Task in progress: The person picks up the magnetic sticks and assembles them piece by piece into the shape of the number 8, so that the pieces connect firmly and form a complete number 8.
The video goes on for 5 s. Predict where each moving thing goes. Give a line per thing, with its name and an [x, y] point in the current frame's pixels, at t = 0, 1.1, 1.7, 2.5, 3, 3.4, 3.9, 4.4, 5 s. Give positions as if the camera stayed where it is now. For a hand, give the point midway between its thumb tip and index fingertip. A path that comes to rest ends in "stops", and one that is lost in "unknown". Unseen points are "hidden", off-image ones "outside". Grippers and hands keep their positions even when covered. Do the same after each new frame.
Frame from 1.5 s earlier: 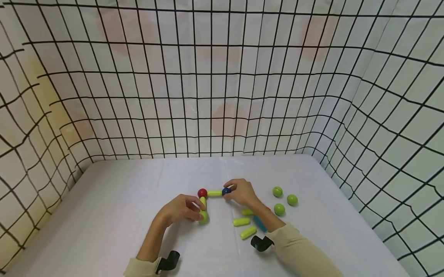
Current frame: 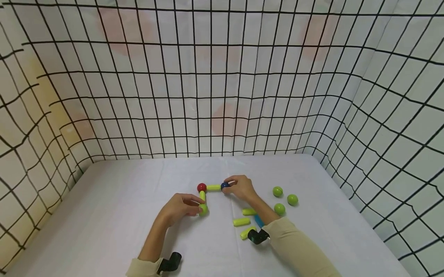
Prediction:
yellow-green magnetic stick: [241, 222] [241, 222] [241, 222] [241, 222] [239, 221] [239, 222] [234, 216] [226, 208] [220, 203]
right hand: [227, 186] [228, 185] [234, 192] [240, 218] [243, 223] [242, 224] [237, 218] [230, 209] [221, 203]

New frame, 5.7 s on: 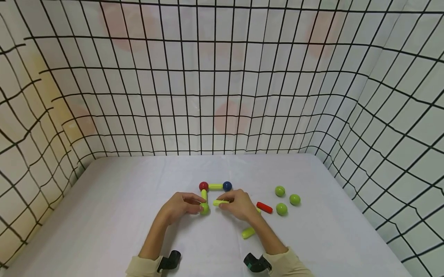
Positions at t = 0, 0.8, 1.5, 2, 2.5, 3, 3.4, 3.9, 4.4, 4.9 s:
right hand: [222, 203] [220, 206] [218, 207] [218, 207] [218, 207] [218, 207] [219, 206] [240, 196] [267, 187] [282, 184]

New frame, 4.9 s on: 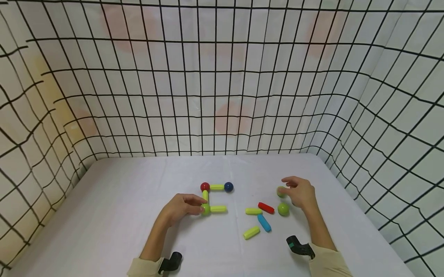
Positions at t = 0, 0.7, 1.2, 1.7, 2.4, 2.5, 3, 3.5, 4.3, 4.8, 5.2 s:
green magnetic ball: [281, 192] [281, 191] [281, 192] [281, 191] [260, 189] [256, 189] [241, 197] [234, 204] [233, 208] stops
right hand: [283, 185] [284, 189] [282, 190] [282, 190] [262, 187] [257, 187] [242, 196] [235, 204] [234, 209] stops

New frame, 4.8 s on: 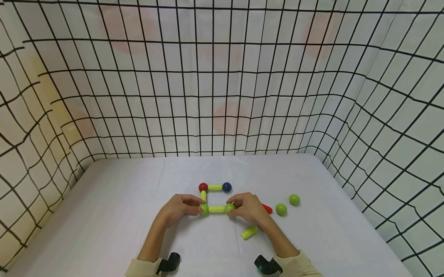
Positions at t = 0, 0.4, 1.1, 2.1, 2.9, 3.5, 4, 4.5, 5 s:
yellow-green magnetic stick: [251, 212] [251, 212] [251, 212] [249, 211] [241, 194] [236, 195] [233, 191] [231, 192] [230, 193]
right hand: [230, 209] [230, 209] [245, 204] [250, 212] [241, 193] [236, 190] [236, 189] stops

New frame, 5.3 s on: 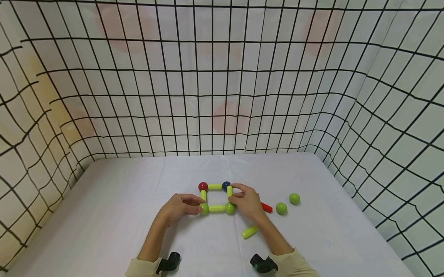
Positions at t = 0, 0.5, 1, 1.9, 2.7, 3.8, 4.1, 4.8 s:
red magnetic stick: [266, 208] [266, 208] [266, 208] [266, 208] hidden [260, 205] [256, 199] [232, 203]
right hand: [233, 191] [233, 192] [233, 192] [232, 194] [238, 194] [264, 205] [258, 199] [232, 201]

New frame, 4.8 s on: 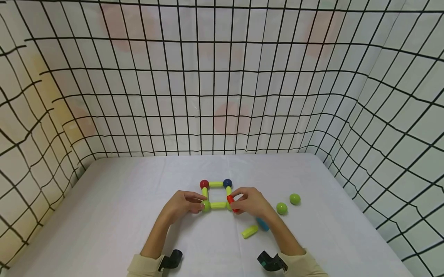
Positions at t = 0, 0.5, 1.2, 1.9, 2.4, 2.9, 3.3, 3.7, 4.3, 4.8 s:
red magnetic stick: [233, 203] [218, 208] [211, 213] [209, 217] stops
right hand: [233, 201] [218, 205] [212, 210] [212, 212] [211, 213] [211, 214] [211, 215] [211, 217] [211, 216] [212, 213]

